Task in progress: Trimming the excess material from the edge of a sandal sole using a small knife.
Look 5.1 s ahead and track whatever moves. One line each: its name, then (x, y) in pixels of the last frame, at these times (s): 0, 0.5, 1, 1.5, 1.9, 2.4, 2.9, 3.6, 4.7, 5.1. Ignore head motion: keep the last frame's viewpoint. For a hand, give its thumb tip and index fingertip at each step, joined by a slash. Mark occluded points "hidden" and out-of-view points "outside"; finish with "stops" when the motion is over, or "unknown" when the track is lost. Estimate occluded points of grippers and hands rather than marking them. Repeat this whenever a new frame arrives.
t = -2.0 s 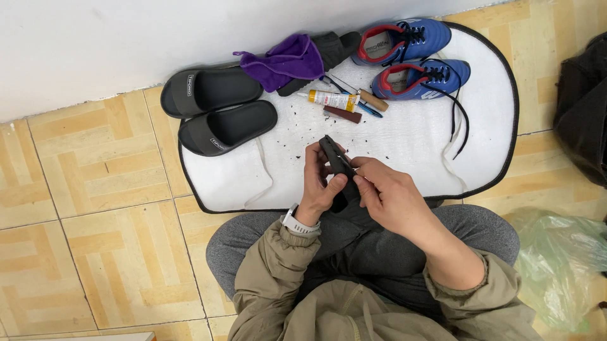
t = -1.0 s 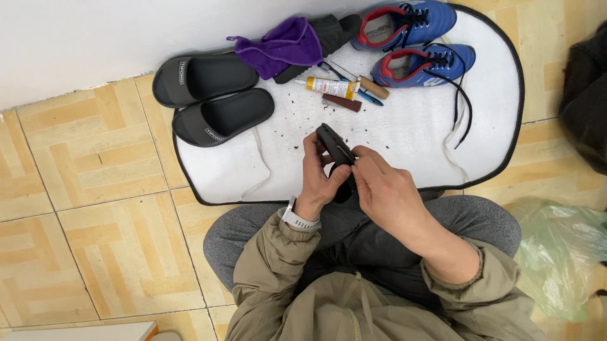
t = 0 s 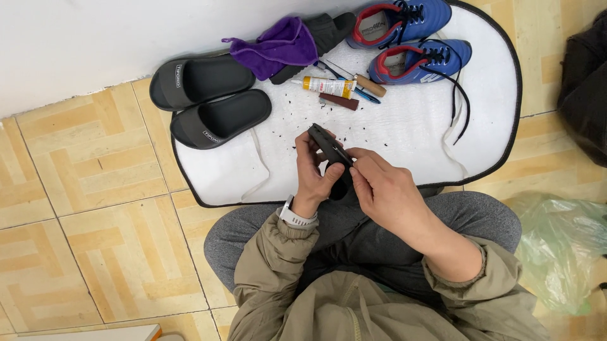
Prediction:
black slide sandal with ridged sole: (332, 156) (337, 159) (324, 157) (327, 156) (330, 155) (331, 150) (326, 149) (333, 148) (328, 145) (328, 144)
small thin knife: (346, 157) (344, 152) (342, 160) (344, 159) (343, 156) (348, 151) (343, 154) (346, 148) (342, 142) (341, 141)
left hand: (344, 167)/(323, 132) (351, 174)/(328, 135) (345, 164)/(310, 129) (347, 164)/(316, 129) (353, 164)/(324, 131) (352, 158)/(322, 123) (347, 154)/(315, 121) (351, 155)/(324, 121) stops
right hand: (351, 164)/(354, 171) (348, 157)/(354, 167) (352, 168)/(352, 172) (349, 166)/(354, 175) (348, 160)/(356, 173) (354, 156)/(358, 167) (347, 159)/(352, 169) (352, 155)/(358, 164) (346, 151)/(346, 150) (346, 149)/(348, 154)

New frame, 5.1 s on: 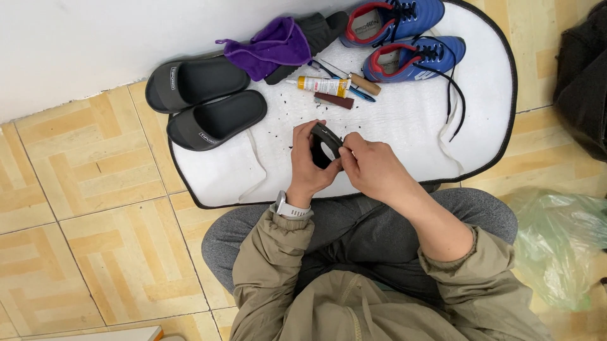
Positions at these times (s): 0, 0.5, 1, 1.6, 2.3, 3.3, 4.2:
small thin knife: (339, 141) (340, 150) stops

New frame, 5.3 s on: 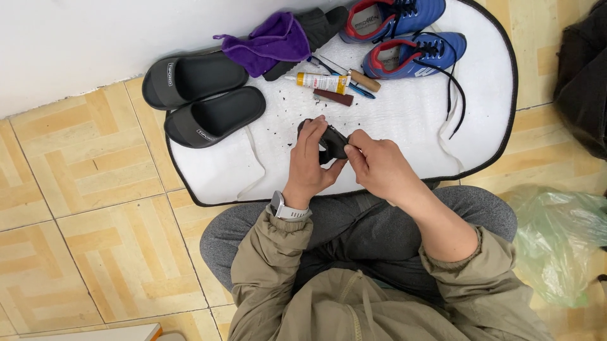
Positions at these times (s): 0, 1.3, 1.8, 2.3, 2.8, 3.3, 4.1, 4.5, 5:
black slide sandal with ridged sole: (330, 142) (319, 152) (312, 150) (312, 147) (318, 152) (311, 160) (310, 160) (309, 161) (317, 157)
small thin knife: (346, 142) (370, 114) (337, 148) (346, 145) (371, 100) (338, 124) (337, 131) (337, 134) (333, 144)
left hand: (348, 151)/(326, 119) (333, 167)/(313, 124) (328, 163)/(311, 125) (328, 161)/(319, 126) (334, 168)/(315, 126) (313, 152)/(288, 115) (314, 152)/(286, 115) (314, 152)/(285, 114) (323, 171)/(297, 113)
right hand: (351, 144)/(351, 154) (355, 119)/(357, 130) (332, 149)/(328, 143) (343, 142)/(343, 138) (369, 107)/(373, 111) (346, 129)/(341, 121) (350, 137)/(329, 124) (350, 141)/(338, 116) (321, 151)/(322, 138)

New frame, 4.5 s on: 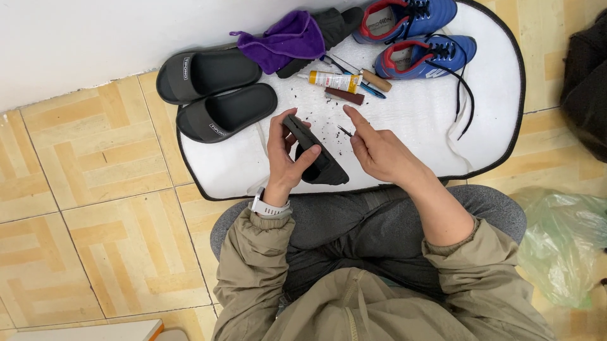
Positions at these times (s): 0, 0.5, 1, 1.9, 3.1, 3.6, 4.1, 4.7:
black slide sandal with ridged sole: (317, 157) (325, 154) (325, 157) (319, 150) (321, 153) (319, 151) (320, 152) (335, 157)
small thin knife: (345, 132) (341, 141) (338, 142) (341, 155) (351, 159) (340, 153) (340, 155) (354, 138)
left hand: (322, 148)/(294, 111) (331, 168)/(306, 110) (335, 161)/(304, 109) (327, 156)/(295, 107) (326, 157)/(292, 111) (329, 160)/(293, 117) (330, 161)/(295, 116) (340, 168)/(312, 119)
right hand: (358, 139)/(347, 114) (329, 147)/(330, 135) (335, 147)/(329, 137) (346, 162)/(345, 156) (353, 159)/(346, 153) (348, 158)/(346, 157) (349, 157)/(345, 155) (362, 146)/(359, 142)

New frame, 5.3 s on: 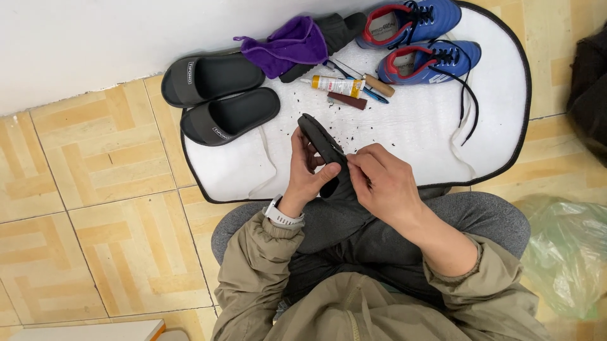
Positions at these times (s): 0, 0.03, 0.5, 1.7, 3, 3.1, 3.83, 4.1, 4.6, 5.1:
black slide sandal with ridged sole: (328, 156) (328, 156) (328, 154) (343, 165) (334, 156) (334, 155) (358, 175) (343, 169) (335, 159) (332, 155)
small thin knife: (342, 153) (342, 154) (343, 148) (360, 149) (345, 145) (345, 143) (375, 115) (360, 141) (345, 149) (345, 145)
left hand: (338, 168)/(310, 122) (338, 167)/(309, 121) (342, 167)/(305, 123) (355, 180)/(328, 133) (352, 171)/(318, 129) (353, 168)/(317, 128) (374, 190)/(345, 141) (355, 178)/(327, 131) (348, 174)/(318, 131) (355, 173)/(317, 130)
right hand: (353, 160)/(348, 157) (353, 159)/(348, 156) (352, 154)/(348, 152) (368, 153)/(365, 150) (353, 150)/(351, 150) (352, 148)/(349, 146) (382, 122)/(379, 120) (371, 147)/(368, 143) (353, 156)/(350, 153) (353, 152)/(349, 147)

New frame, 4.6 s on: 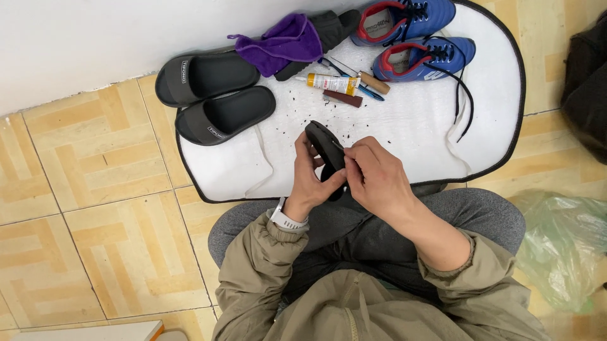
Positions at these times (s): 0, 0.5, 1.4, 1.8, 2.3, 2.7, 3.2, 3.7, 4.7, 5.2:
black slide sandal with ridged sole: (330, 157) (328, 154) (333, 156) (340, 167) (327, 157) (337, 161) (329, 158) stops
small thin knife: (340, 148) (339, 143) (345, 139) (372, 119) (336, 148) (342, 128) (344, 152) (341, 148) (348, 151) (343, 148)
left hand: (343, 173)/(312, 130) (350, 172)/(312, 129) (353, 173)/(319, 126) (351, 175)/(321, 127) (342, 171)/(315, 126) (361, 182)/(329, 132) (344, 174)/(315, 131) (349, 174)/(315, 131) stops
right hand: (347, 155)/(345, 152) (347, 150)/(344, 146) (352, 144)/(356, 143) (380, 127)/(380, 122) (346, 156)/(344, 153) (350, 138)/(349, 135) (353, 157)/(350, 156) (349, 156)/(346, 155) (357, 156)/(354, 155) (351, 155)/(348, 153)

